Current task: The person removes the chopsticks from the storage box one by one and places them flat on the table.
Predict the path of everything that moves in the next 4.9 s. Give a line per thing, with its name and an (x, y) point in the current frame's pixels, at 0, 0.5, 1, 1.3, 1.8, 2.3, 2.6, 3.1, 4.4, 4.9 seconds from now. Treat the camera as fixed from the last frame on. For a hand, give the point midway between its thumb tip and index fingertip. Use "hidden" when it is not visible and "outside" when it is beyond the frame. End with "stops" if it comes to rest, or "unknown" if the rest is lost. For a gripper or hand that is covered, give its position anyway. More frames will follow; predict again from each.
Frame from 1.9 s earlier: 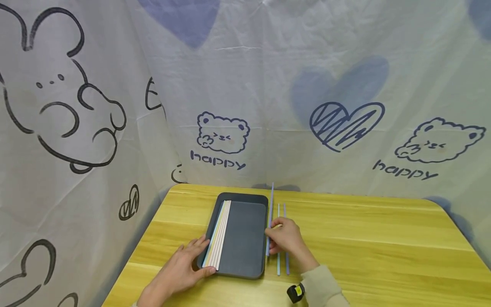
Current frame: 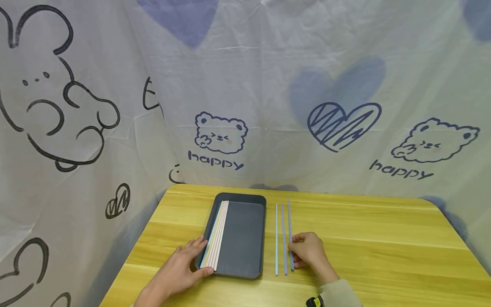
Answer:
right hand: (286, 240) (288, 243) (288, 244) (289, 243) (275, 228) (251, 225) (240, 231) (232, 237) (222, 241) (218, 242)

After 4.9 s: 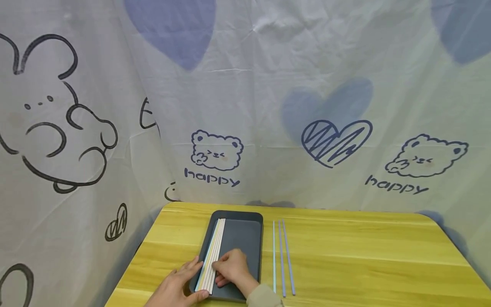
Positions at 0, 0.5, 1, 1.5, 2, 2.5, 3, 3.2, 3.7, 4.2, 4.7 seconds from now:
pale pink chopstick: (219, 254) (218, 254) (220, 256) (222, 255) (226, 248) (241, 236) (266, 237) (273, 239) (289, 247) (297, 256) (296, 254)
right hand: (214, 261) (215, 261) (218, 262) (219, 265) (223, 258) (238, 244) (262, 244) (270, 244) (286, 252) (294, 258) (294, 259)

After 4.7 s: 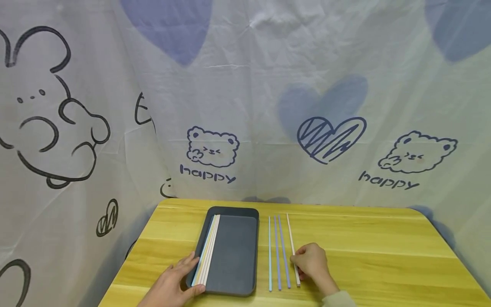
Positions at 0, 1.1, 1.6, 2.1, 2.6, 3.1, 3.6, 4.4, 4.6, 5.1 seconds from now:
right hand: (290, 254) (271, 238) (250, 237) (236, 242) (225, 247) (221, 252) (212, 256) stops

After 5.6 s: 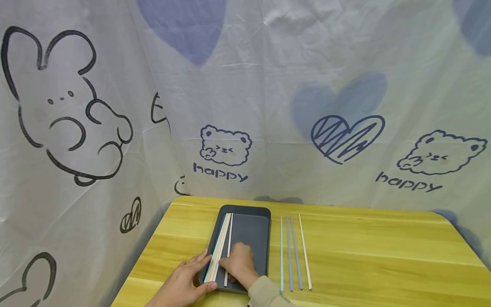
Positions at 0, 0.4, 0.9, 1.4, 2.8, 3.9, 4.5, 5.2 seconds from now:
off-white chopstick: (229, 249) (231, 247) (234, 244) (239, 238) (283, 229) (311, 240) (311, 243) (308, 244)
right hand: (225, 257) (225, 258) (231, 252) (237, 245) (279, 237) (307, 249) stops

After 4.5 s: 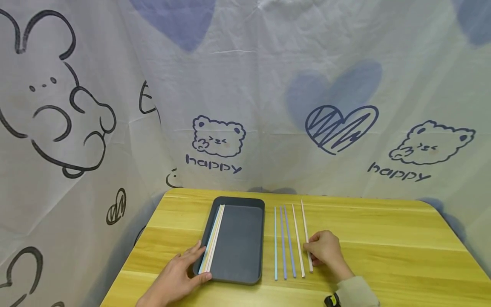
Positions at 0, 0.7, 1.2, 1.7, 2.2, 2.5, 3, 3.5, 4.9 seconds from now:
right hand: (302, 242) (303, 240) (283, 228) (259, 228) (241, 234) (236, 234) (229, 239) (224, 239) (217, 244)

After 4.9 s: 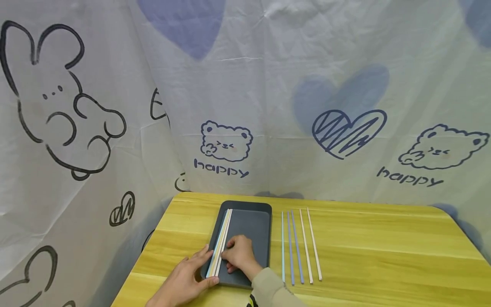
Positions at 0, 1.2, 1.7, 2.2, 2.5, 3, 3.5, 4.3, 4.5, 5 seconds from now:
white chopstick: (225, 242) (229, 243) (233, 241) (240, 235) (247, 229) (263, 227) (282, 225) (303, 228) (309, 231) (318, 236)
right hand: (224, 248) (225, 251) (228, 248) (236, 241) (243, 236) (259, 234) (277, 231) (296, 233) (304, 237) (313, 241)

